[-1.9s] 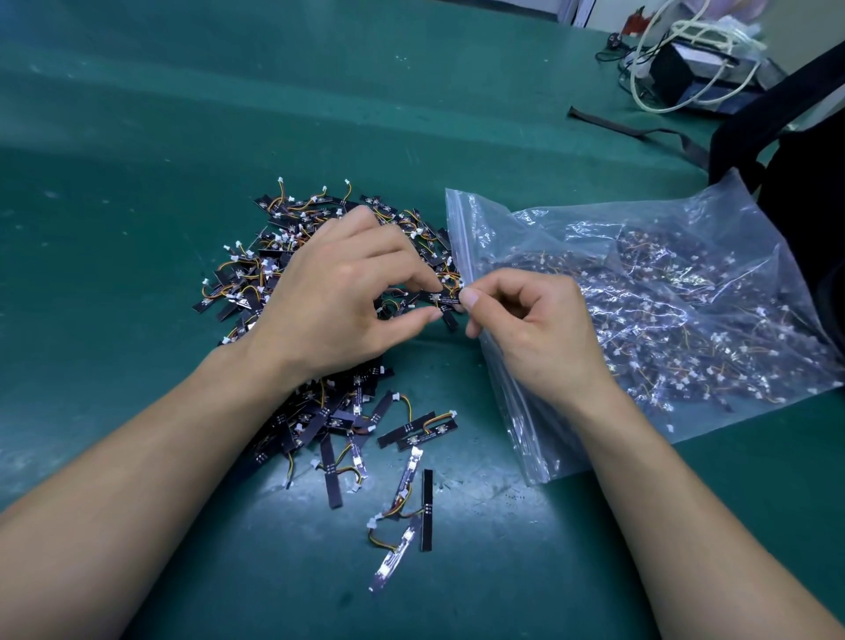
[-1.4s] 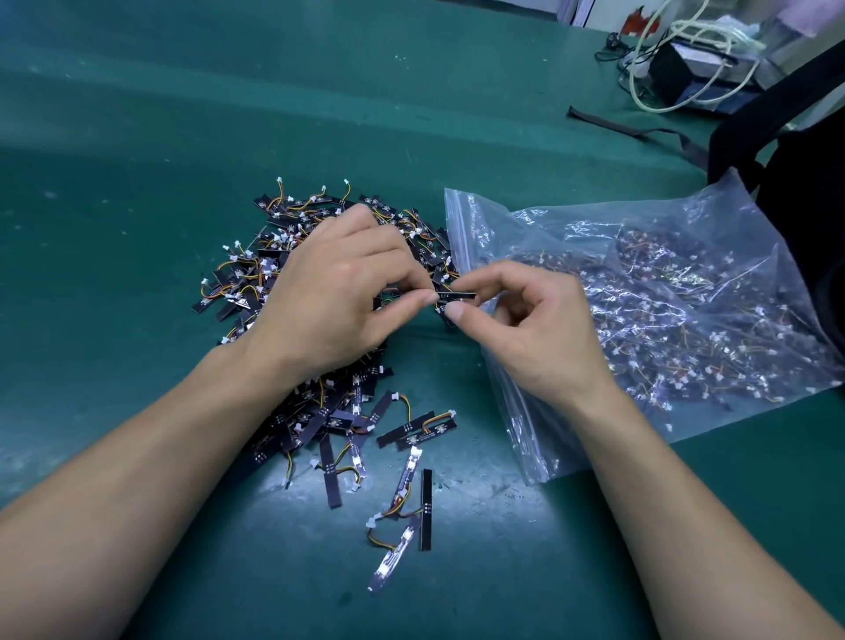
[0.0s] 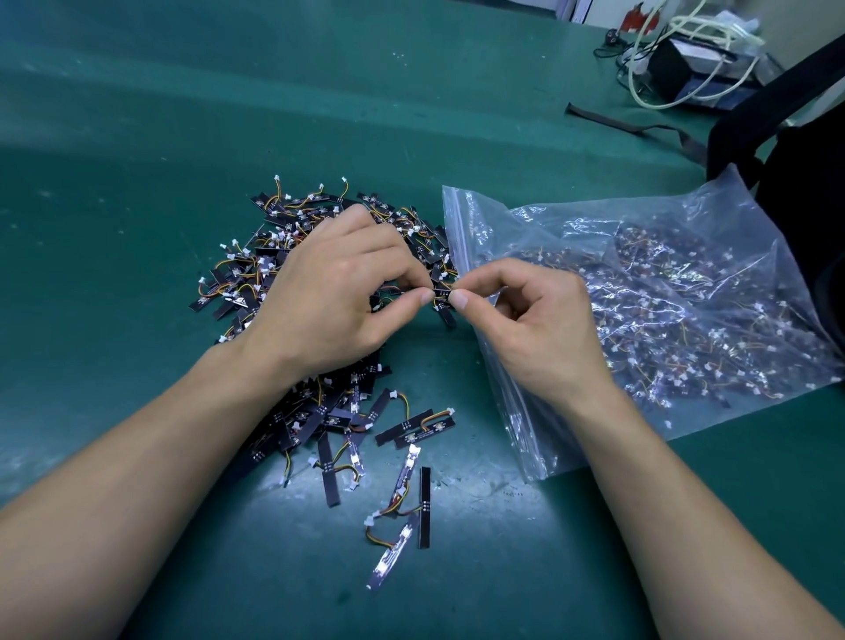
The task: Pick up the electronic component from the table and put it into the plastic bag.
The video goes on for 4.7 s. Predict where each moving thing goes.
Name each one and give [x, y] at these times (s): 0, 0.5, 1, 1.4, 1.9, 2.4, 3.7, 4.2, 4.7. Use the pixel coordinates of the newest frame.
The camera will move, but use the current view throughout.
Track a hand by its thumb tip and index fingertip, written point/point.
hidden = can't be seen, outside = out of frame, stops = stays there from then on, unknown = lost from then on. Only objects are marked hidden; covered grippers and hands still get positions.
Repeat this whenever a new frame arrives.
black LED strip with wire: [442, 294] [442, 298] [439, 298] [439, 290] [436, 276] [492, 263] hidden hidden hidden
clear plastic zip bag: [638, 321] [638, 321] [638, 321] [638, 321] [638, 321] [673, 318] [637, 320] stops
left hand: [425, 287]/[416, 288] [428, 289]/[421, 286] [428, 289]/[416, 296] [419, 282]/[405, 289] [408, 271]/[394, 281] [476, 248]/[460, 258] [411, 284]/[406, 283] [384, 249]/[381, 258] [422, 263]/[415, 272]
right hand: [453, 295]/[455, 291] [451, 300]/[454, 304] [450, 300]/[450, 302] [455, 290]/[459, 299] [498, 298]/[490, 282] [573, 247]/[572, 216] [468, 304]/[478, 299] [470, 301]/[480, 298] [451, 296]/[452, 272]

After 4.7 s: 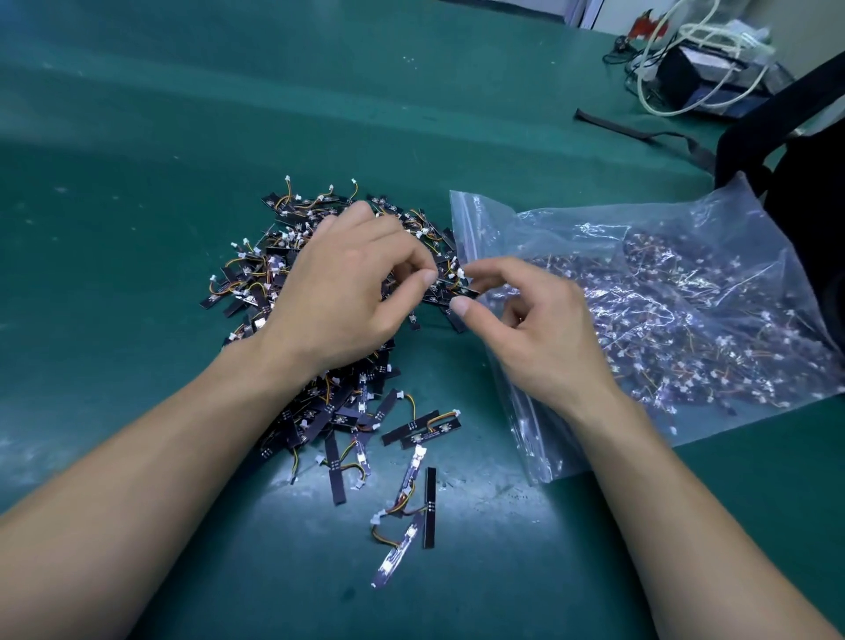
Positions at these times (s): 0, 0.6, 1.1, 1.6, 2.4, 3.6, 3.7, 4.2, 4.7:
left hand: [431, 265]/[423, 275] [438, 287]/[431, 290] stops
right hand: [459, 299]/[460, 275] [461, 306]/[458, 311] [465, 298]/[459, 306] [464, 297]/[459, 306] [460, 299]/[456, 300] [460, 299]/[457, 295] [460, 298]/[457, 299] [463, 296]/[458, 289] [466, 294]/[460, 300]

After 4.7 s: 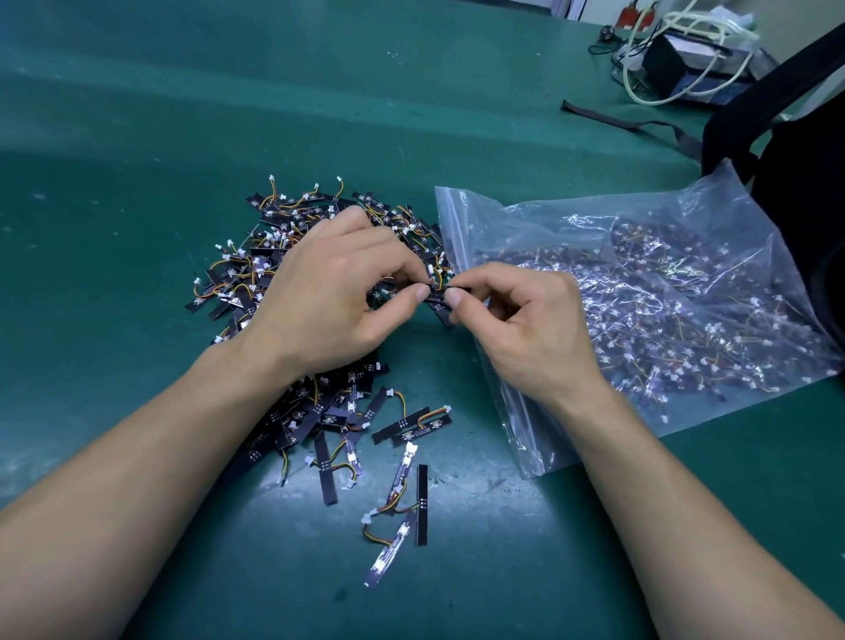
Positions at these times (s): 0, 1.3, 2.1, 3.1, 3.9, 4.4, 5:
clear plastic zip bag: [634, 318] [668, 312] [631, 317] stops
left hand: [422, 283]/[413, 283] [509, 252]/[495, 271] [405, 284]/[399, 290] [430, 279]/[422, 279] [422, 284]/[413, 289] [423, 283]/[416, 288] [424, 287]/[420, 283]
right hand: [453, 289]/[447, 295] [554, 240]/[562, 213] [461, 309]/[469, 297] [449, 288]/[442, 305] [450, 303]/[452, 314] [454, 292]/[451, 299] [455, 290]/[450, 299]

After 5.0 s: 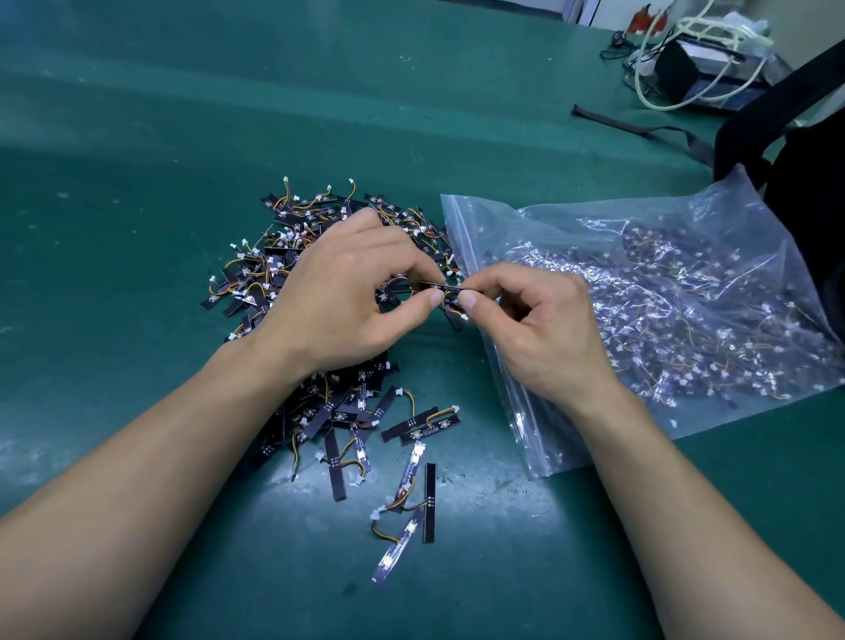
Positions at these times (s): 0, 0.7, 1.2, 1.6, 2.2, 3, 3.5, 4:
black LED strip with wire: [450, 289] [449, 288] [450, 287] [451, 290] [452, 291] [449, 292] [446, 282] [457, 264]
clear plastic zip bag: [642, 321] [642, 321] [642, 321] [642, 321] [642, 321] [642, 321] [642, 321] [665, 317]
left hand: [436, 288]/[432, 284] [432, 285]/[428, 285] [432, 285]/[428, 284] [429, 283]/[425, 288] [435, 287]/[430, 281] [434, 286]/[431, 283] [427, 280]/[418, 285] [444, 256]/[419, 268]
right hand: [466, 291]/[461, 300] [464, 291]/[462, 299] [468, 291]/[461, 298] [461, 293]/[456, 289] [465, 286]/[460, 302] [462, 289]/[462, 297] [475, 314]/[479, 279] [541, 268]/[533, 236]

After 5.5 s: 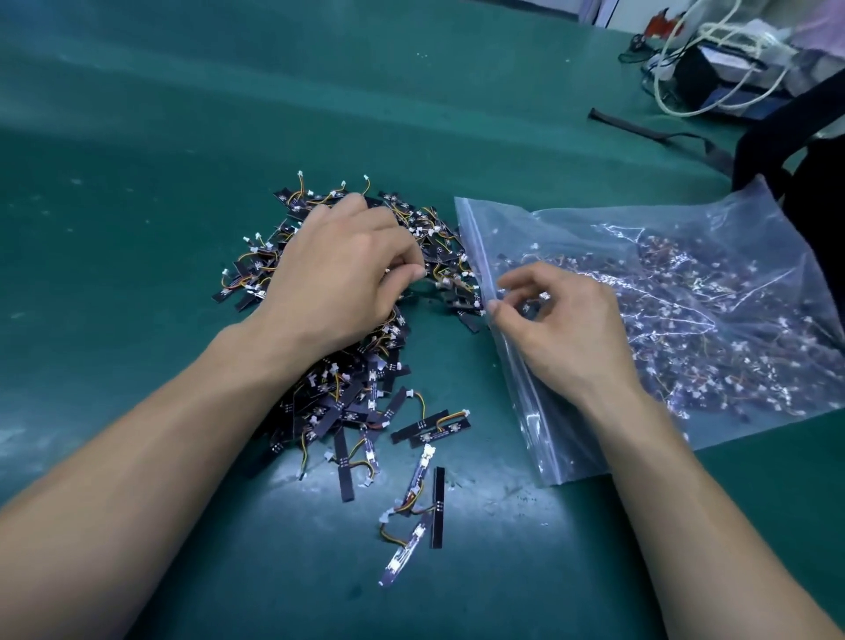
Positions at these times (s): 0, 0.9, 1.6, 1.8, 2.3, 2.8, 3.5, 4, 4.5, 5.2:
black LED strip with wire: hidden [462, 299] [464, 290] [471, 298] [467, 292] [465, 286] [472, 286] [470, 288] stops
left hand: [422, 262]/[412, 266] [459, 299]/[454, 275] [458, 297]/[445, 277] [462, 296]/[450, 294] [450, 288]/[443, 289] [451, 283]/[440, 289] [447, 282]/[437, 288] [447, 282]/[437, 289] [449, 288]/[443, 285] [449, 290]/[443, 285]
right hand: [490, 301]/[497, 286] [473, 304]/[474, 305] [488, 282]/[488, 293] [491, 284]/[489, 295] [483, 291]/[478, 298] [477, 291]/[473, 293] [479, 293]/[476, 286] [478, 295]/[475, 286] [479, 294]/[476, 295] [477, 293]/[474, 300]

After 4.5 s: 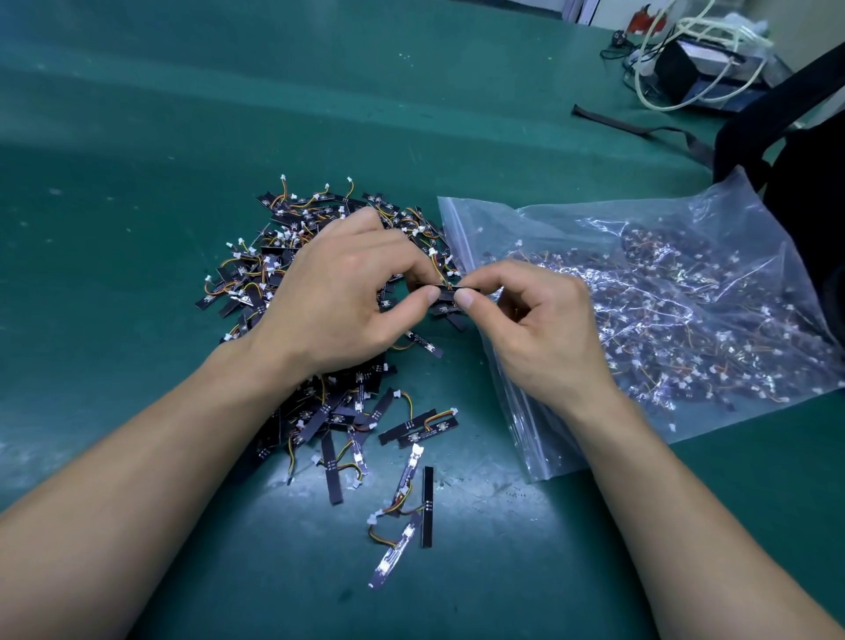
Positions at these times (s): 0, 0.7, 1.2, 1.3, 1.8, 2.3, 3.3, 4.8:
clear plastic zip bag: [640, 323] [640, 323] [640, 323] [640, 323] [640, 323] [640, 323] [640, 323] [674, 315]
left hand: [432, 287]/[425, 285] [432, 289]/[425, 285] [430, 288]/[424, 288] [433, 292]/[426, 287] [432, 287]/[425, 285] [429, 283]/[420, 287] [430, 286]/[426, 285] [486, 250]/[485, 272]
right hand: [462, 292]/[459, 294] [460, 291]/[457, 298] [464, 290]/[459, 297] [466, 288]/[460, 294] [462, 292]/[457, 293] [459, 295]/[456, 283] [462, 293]/[458, 297] [573, 239]/[572, 218]

